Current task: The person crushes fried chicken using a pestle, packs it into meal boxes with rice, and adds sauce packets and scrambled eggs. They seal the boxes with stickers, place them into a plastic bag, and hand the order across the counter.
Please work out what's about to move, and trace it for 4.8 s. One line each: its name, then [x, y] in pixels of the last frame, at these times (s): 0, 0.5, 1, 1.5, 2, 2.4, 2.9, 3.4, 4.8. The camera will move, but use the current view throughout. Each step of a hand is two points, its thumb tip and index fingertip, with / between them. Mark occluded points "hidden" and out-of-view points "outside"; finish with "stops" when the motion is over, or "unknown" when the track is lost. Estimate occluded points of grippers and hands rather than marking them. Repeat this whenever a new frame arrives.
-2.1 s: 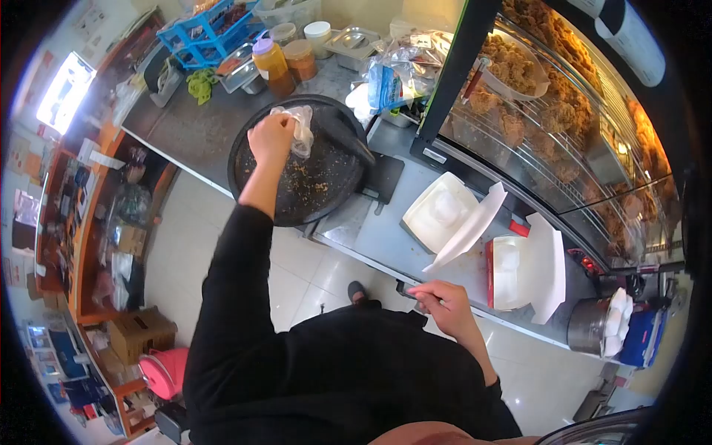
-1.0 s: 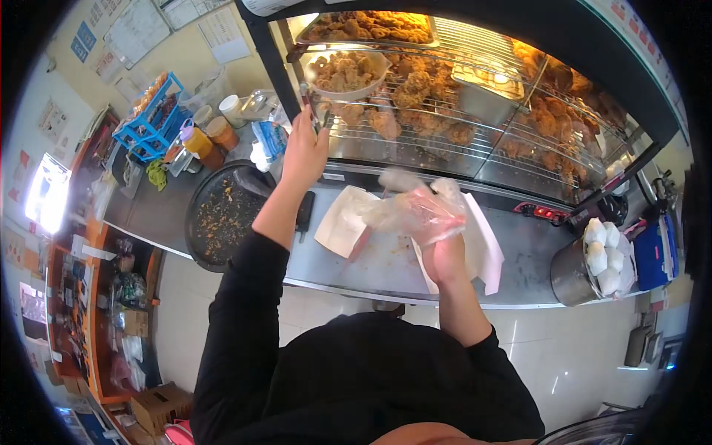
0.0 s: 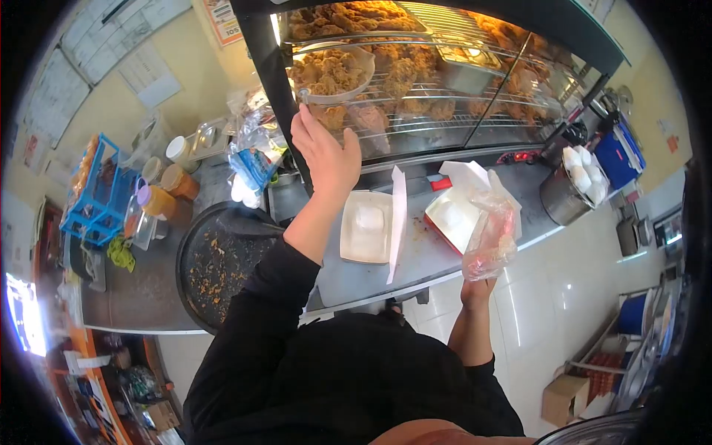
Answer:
clear plastic glove: [491, 231] [431, 155] [418, 68] [419, 63] [422, 61] [433, 105] [225, 267] [227, 261] [166, 255]
sliding glass warmer door: [403, 83] [527, 87] [527, 87] [527, 87] [527, 87] [527, 87] [527, 87] hidden hidden
large fried chicken piece: hidden hidden hidden [407, 91] [410, 94] [426, 145] [232, 296] [180, 312] [180, 312]
smaller fried chicken piece: hidden hidden hidden hidden [407, 65] [417, 96] [201, 259] [189, 274] [189, 274]
black stone pestle: [249, 227] [249, 227] [249, 227] [249, 227] [249, 227] [249, 227] [249, 227] [249, 227] [178, 263]
left hand: [343, 132]/[303, 106] [368, 158]/[366, 123] [263, 252]/[245, 226] [248, 284]/[227, 265] [249, 319]/[224, 303] [232, 325]/[210, 311] [165, 336]/[151, 322] [138, 339]/[128, 327] [138, 361]/[129, 351]
right hand: [477, 259]/[508, 209] [397, 183]/[424, 139] [400, 59]/[403, 54] [403, 60]/[408, 56] [406, 63]/[413, 60] [435, 121]/[426, 107] [227, 290]/[215, 271] [218, 275]/[221, 258] [161, 267]/[163, 251]

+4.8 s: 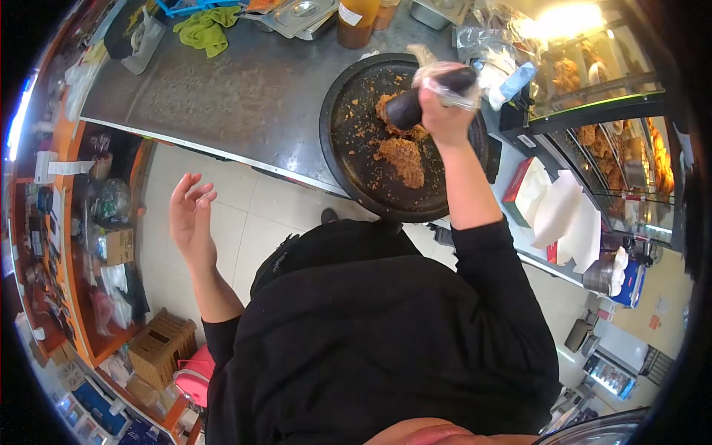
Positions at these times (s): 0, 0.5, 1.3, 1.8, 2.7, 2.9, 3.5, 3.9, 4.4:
clear plastic glove: [447, 82] [439, 88] [452, 139] [467, 130] [458, 170] [479, 159] [432, 133] [444, 106] [478, 99]
black stone pestle: [427, 98] [417, 99] [433, 150] [444, 141] [437, 180] [457, 170] [411, 145] [418, 122] [458, 133]
left hand: [204, 198]/[188, 173] [209, 201]/[193, 177] [219, 198]/[203, 173] [233, 190]/[221, 161] [305, 222]/[299, 210] [275, 180]/[280, 169] [252, 264]/[253, 260] [248, 266]/[248, 267] [246, 259]/[250, 258]
right hand: [418, 85]/[435, 72] [411, 85]/[432, 77] [431, 143]/[451, 127] [441, 128]/[460, 115] [439, 171]/[462, 163] [461, 152]/[479, 148] [405, 129]/[421, 120] [418, 101]/[428, 96] [458, 97]/[471, 93]

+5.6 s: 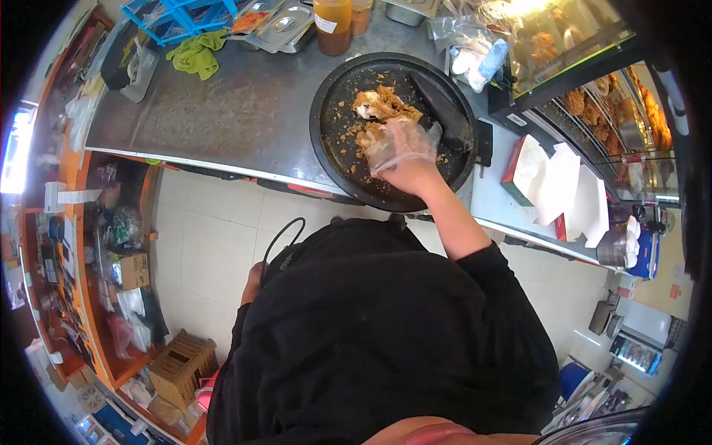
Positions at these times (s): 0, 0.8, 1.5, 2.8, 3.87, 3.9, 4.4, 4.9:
clear plastic glove: [403, 146] [375, 143] [533, 181] [363, 105] [567, 220] [570, 218] [475, 154] [422, 112]
sliding glass warmer door: hidden hidden hidden hidden [637, 181] [637, 181] [637, 181] [651, 177]
large fried chicken piece: [378, 142] [376, 146] [530, 179] [525, 188] stops
smaller fried chicken piece: [385, 106] [385, 106] [385, 106] [361, 104] [570, 222] stops
left hand: [268, 262]/[269, 263] [264, 266]/[264, 266] [273, 250]/[273, 248] [270, 266]/[269, 262] [304, 249]/[286, 242] [304, 248]/[285, 241] [558, 198]/[580, 191] [476, 105]/[495, 63]
right hand: [379, 172]/[392, 124] [371, 164]/[372, 144] [530, 186]/[534, 179] [356, 120]/[361, 106] [575, 224]/[579, 210] [576, 224]/[582, 209] [566, 207]/[590, 173] [642, 152]/[651, 157]

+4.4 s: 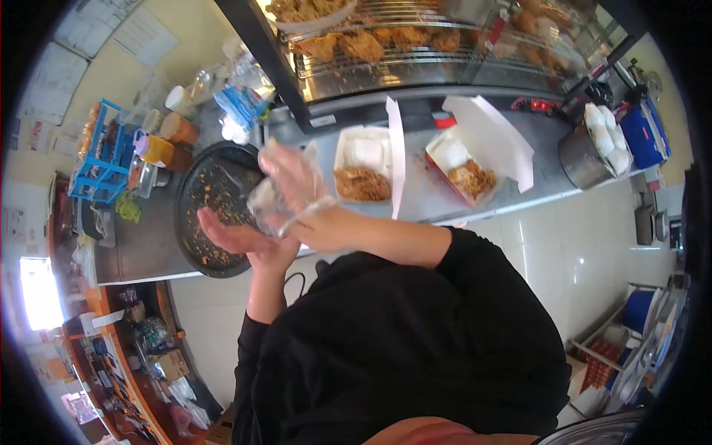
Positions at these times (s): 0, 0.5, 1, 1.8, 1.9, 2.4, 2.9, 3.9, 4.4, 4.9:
clear plastic glove: [289, 189] [219, 191] stops
sliding glass warmer door: [532, 47] [548, 29] [547, 22] [419, 12] [395, 13] [388, 52] [388, 52] hidden hidden hidden
large fried chicken piece: [362, 184] [362, 184] [362, 184] [362, 184] [362, 184] [362, 184] [362, 184] [206, 298] [175, 355] [141, 313]
smaller fried chicken piece: [472, 179] [472, 179] [472, 179] [472, 179] [472, 179] [472, 179] [472, 179] [359, 170] [165, 252] [137, 232]
paper meal box with rice: [365, 165] [365, 165] [365, 165] [365, 165] [365, 165] [365, 165] [366, 171] [192, 301] [171, 362] [136, 319]
red-sided paper meal box with rice: [463, 165] [463, 165] [463, 165] [463, 165] [463, 165] [460, 161] [461, 167] [336, 168] [161, 251] [136, 232]
white order receipt: hidden outside outside [150, 6] [187, 49] [328, 115] [355, 121] [207, 335] [180, 392] [140, 346]
left hand: [299, 207]/[217, 219] [181, 196]/[133, 193] [178, 121]/[133, 101] [166, 49]/[173, 22] [206, 102]/[213, 79] [340, 141]/[342, 125] [371, 135]/[370, 131] [155, 311]/[155, 306] [157, 379]/[159, 378] [126, 333]/[129, 333]
right hand: [275, 223]/[269, 163] [455, 8]/outside [475, 24]/[501, 25] [331, 72]/[328, 33] [315, 81]/[307, 42] [528, 150]/[527, 143] [489, 183]/[489, 198] [396, 191]/[389, 195] [168, 247]/[173, 250] [137, 227]/[143, 225]

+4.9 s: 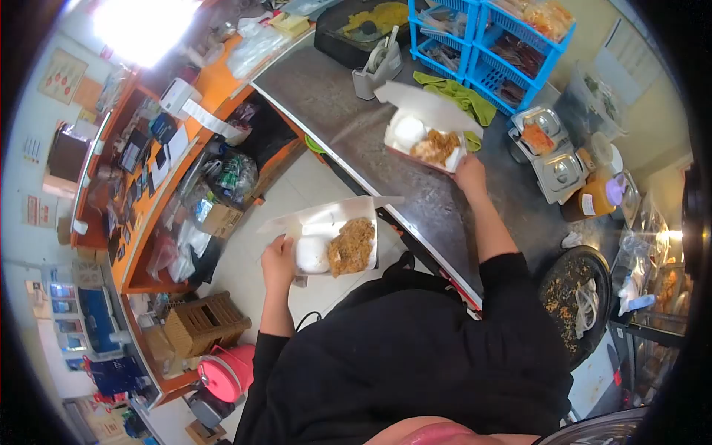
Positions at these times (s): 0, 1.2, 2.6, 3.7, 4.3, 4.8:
large fried chicken piece: [352, 246] [394, 163] stops
smaller fried chicken piece: [435, 147] [417, 112] stops
paper meal box with rice: [332, 243] [386, 152] stops
red-sided paper meal box with rice: [425, 139] [405, 108] stops
white order receipt: [298, 280] [300, 109] [308, 109] [329, 96] [319, 100] [286, 102]
clear sauce packet: hidden [447, 57] [394, 89] hidden hidden hidden
packet of green leaves: hidden hidden hidden hidden [601, 96] [615, 85]
packet of green leaves: hidden hidden hidden hidden [604, 97] [626, 87]
left hand: [289, 240]/[287, 236] [299, 95]/[307, 103] [302, 93]/[313, 100] [317, 97]/[311, 72] [314, 101]/[303, 71] [276, 104]/[270, 75]
right hand: [457, 155]/[459, 159] [453, 65]/[456, 69] [416, 76]/[410, 82] [605, 100]/[608, 98] [600, 92]/[605, 91] [622, 70]/[621, 72]

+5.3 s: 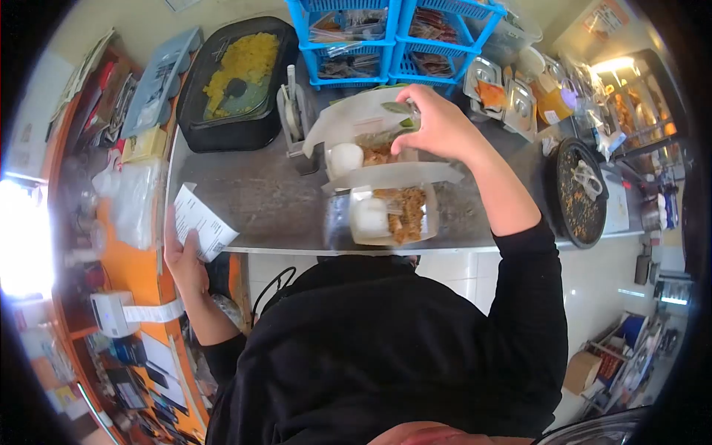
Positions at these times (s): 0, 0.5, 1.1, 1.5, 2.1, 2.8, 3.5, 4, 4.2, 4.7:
white order receipt: [202, 224] [253, 175] [293, 185] stops
packet of green leaves: [382, 140] [383, 158] stops
packet of green leaves: [400, 110] [410, 201] stops
small clear zip bag: hidden hidden hidden [367, 206] [399, 196] [484, 219] [488, 214] [486, 212] [487, 207] [480, 205]
steel pan lid: [520, 107] [520, 107] [520, 107] [520, 107] [520, 107] [524, 108] [538, 93] [543, 104] stops
left hand: [194, 233]/[175, 206] [253, 187]/[247, 152] [305, 190]/[286, 161] [310, 181]/[284, 155] [328, 196]/[331, 214] [479, 213]/[479, 224] [485, 205]/[485, 215] [483, 203]/[482, 214] [480, 204]/[482, 216] [475, 199]/[475, 211]
right hand: [394, 140]/[404, 102] [389, 203]/[387, 174] [391, 132]/[390, 127] [376, 206]/[374, 203] [411, 198]/[409, 189] [529, 113]/[531, 114] [529, 87]/[529, 91] [496, 90]/[498, 80] [491, 115]/[480, 80] [493, 102]/[481, 74]

